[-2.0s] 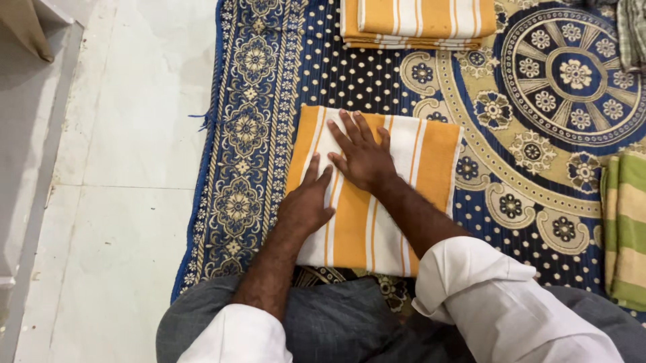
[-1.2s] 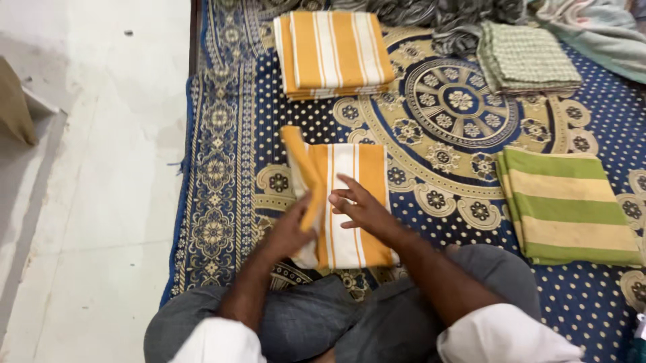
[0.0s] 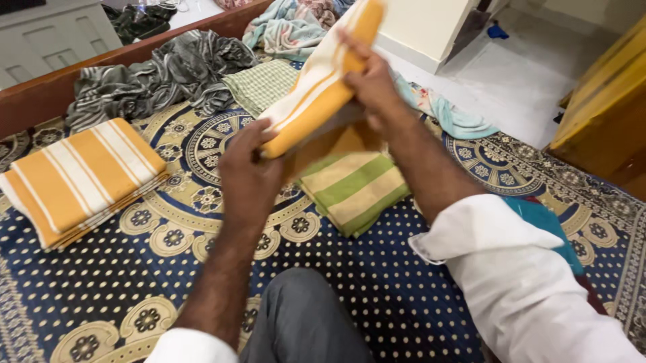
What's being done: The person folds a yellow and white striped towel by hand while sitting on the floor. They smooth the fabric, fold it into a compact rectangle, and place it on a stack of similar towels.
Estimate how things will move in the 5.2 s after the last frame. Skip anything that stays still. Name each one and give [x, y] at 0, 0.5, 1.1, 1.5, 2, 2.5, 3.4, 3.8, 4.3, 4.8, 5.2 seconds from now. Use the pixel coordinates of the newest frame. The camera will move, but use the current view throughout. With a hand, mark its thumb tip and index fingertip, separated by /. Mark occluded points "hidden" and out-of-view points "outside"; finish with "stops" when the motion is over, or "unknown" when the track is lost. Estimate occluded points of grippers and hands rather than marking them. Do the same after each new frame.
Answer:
yellow and white striped towel: [325, 96] [365, 173] [375, 160] [377, 176] [383, 160] stops
yellow and white striped towel: [89, 175] [89, 175] [89, 175] [89, 175] [89, 175] [89, 175] [100, 167] [108, 173] [106, 172] [75, 226] [163, 305]
left hand: [282, 150]/[271, 127] [373, 251]/[374, 232] [355, 244]/[352, 238] [357, 240]/[352, 235] [302, 233]/[304, 227] outside/[167, 327] outside/[174, 311] outside/[177, 311] outside/[175, 312] outside/[172, 327] [168, 339]/[130, 339]
right hand: [343, 79]/[340, 30] [397, 199]/[411, 185] [389, 188]/[397, 166] [373, 227]/[371, 213] [347, 215]/[352, 188] [341, 202]/[350, 190] [89, 216]/[85, 209] [110, 221]/[91, 224] [95, 212]/[94, 209] [90, 191]/[87, 189] [181, 203]/[176, 204]

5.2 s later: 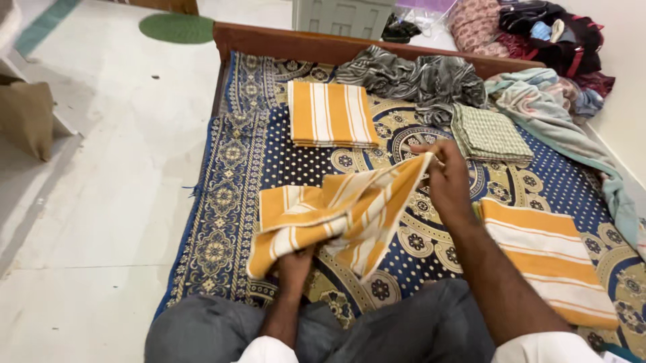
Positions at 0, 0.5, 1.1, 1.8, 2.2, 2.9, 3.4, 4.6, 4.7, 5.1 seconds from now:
yellow and white striped towel: [343, 215] [352, 205] [374, 163] [323, 248] [302, 242] [350, 221] [335, 227] [301, 266] [300, 257] [316, 279]
left hand: [316, 240]/[295, 221] [362, 264]/[333, 213] [296, 137]/[292, 131] [302, 217]/[295, 210] [335, 266]/[345, 242] [295, 260]/[296, 219] [300, 258]/[301, 212] [307, 273]/[302, 227] [311, 258]/[314, 243] [317, 310]/[328, 297]
right hand: [427, 155]/[426, 154] [470, 149]/[468, 147] [567, 85]/[560, 74] [402, 229]/[394, 218] [352, 275]/[350, 215] [456, 168]/[449, 165] [447, 183]/[441, 180] [344, 332]/[325, 323] [334, 311]/[318, 295] [338, 268]/[330, 236]

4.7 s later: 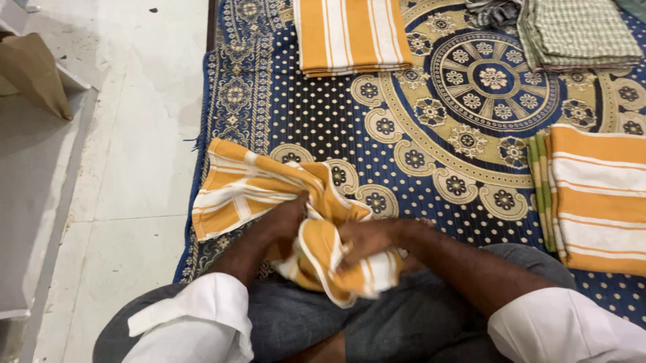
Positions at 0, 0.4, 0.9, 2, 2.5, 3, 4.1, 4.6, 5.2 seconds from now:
yellow and white striped towel: [303, 217] [322, 237] [350, 187] [318, 174] [323, 192] [339, 199] [316, 136] [310, 115] [295, 133]
left hand: [316, 217]/[319, 199] [324, 268]/[336, 254] [323, 183]/[333, 171] [259, 193]/[262, 176] [340, 230]/[342, 228] [312, 190]/[312, 173] [328, 222]/[321, 183] [236, 152]/[241, 129] [324, 187]/[325, 178]
right hand: [340, 272]/[324, 254] [344, 225]/[335, 192] [364, 190]/[362, 147] [377, 241]/[370, 245] [351, 220]/[344, 215] [351, 224]/[344, 200] [379, 194]/[367, 168] [400, 132]/[397, 126] [347, 178]/[351, 171]

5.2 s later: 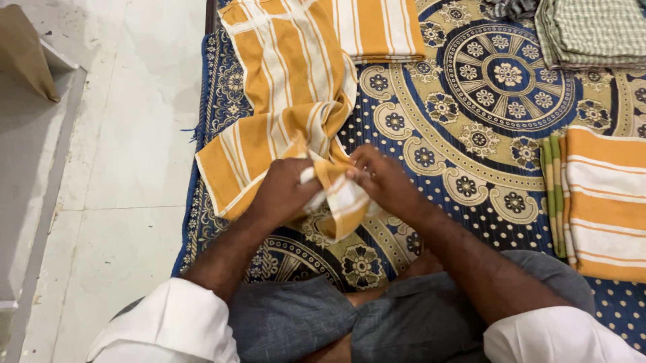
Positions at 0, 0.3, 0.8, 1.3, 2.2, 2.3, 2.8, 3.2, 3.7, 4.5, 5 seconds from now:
yellow and white striped towel: [293, 126] [287, 128] [309, 140] [311, 141] [292, 144] [291, 155] [292, 174] [291, 186] [297, 190] [308, 175] [311, 201]
left hand: [323, 183]/[324, 173] [331, 190]/[328, 179] [271, 164]/[276, 154] [262, 169]/[245, 159] [280, 210]/[280, 167] [276, 208]/[275, 164] [277, 196]/[284, 162] [304, 230]/[328, 207] [290, 171]/[287, 173] [258, 174]/[252, 166] [313, 225]/[324, 206]
right hand: [347, 174]/[351, 167] [313, 217]/[324, 173] [411, 144]/[407, 143] [440, 114]/[434, 117] [353, 231]/[351, 224] [353, 246]/[358, 245] [337, 226]/[331, 199] [323, 191]/[320, 169] [332, 225]/[306, 204] [369, 133]/[362, 141] [344, 207]/[343, 210]

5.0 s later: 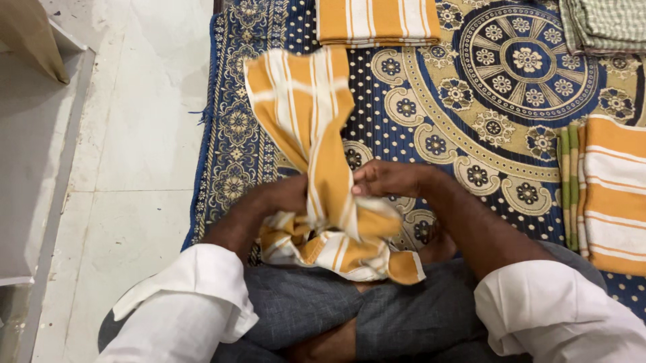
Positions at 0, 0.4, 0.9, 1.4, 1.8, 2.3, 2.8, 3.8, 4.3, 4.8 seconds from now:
yellow and white striped towel: [323, 187] [332, 193] [342, 147] [335, 165] [342, 172] [342, 187] [343, 192] [332, 151] [338, 150] [339, 149]
left hand: [324, 210]/[335, 192] [345, 233]/[356, 215] [243, 94]/[249, 75] [265, 173]/[260, 164] [300, 192]/[303, 156] [320, 198]/[322, 192] [311, 196]/[312, 153] [293, 157]/[291, 131] [298, 202]/[304, 159] [286, 184]/[290, 173]
right hand: [355, 193]/[354, 197] [334, 191]/[332, 156] [465, 63]/[467, 48] [414, 176]/[403, 147] [375, 176]/[390, 123] [362, 198]/[353, 196] [370, 189]/[370, 148] [401, 130]/[402, 98] [402, 197]/[393, 164] [406, 149]/[418, 162]

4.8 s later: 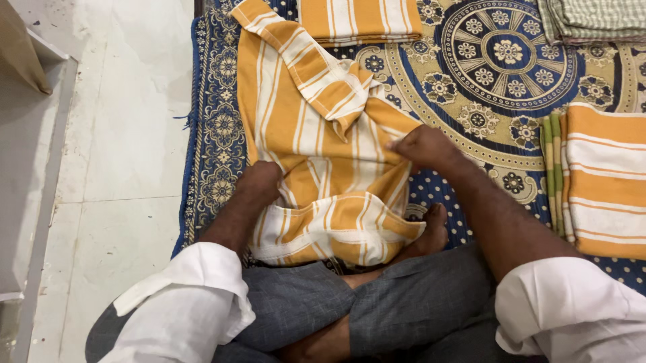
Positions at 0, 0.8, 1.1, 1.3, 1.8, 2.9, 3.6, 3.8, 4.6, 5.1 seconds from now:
yellow and white striped towel: [325, 151] [313, 114] [320, 103] [328, 92] [338, 96] [326, 124] [317, 112] [320, 115] stops
left hand: [274, 189]/[278, 178] [291, 187]/[293, 161] [257, 119]/[251, 94] [240, 100]/[232, 83] [238, 101]/[221, 102] [248, 136]/[256, 136] [246, 137]/[235, 128] [239, 128]/[230, 127] [222, 122]/[222, 130] [247, 129]/[244, 136]
right hand: [392, 149]/[404, 161] [397, 164]/[399, 146] [422, 119]/[425, 101] [459, 76]/[472, 53] [528, 59]/[544, 51] [423, 128]/[430, 127] [416, 141]/[422, 136] [421, 138]/[428, 135] [433, 113]/[430, 125] [430, 108]/[417, 127]

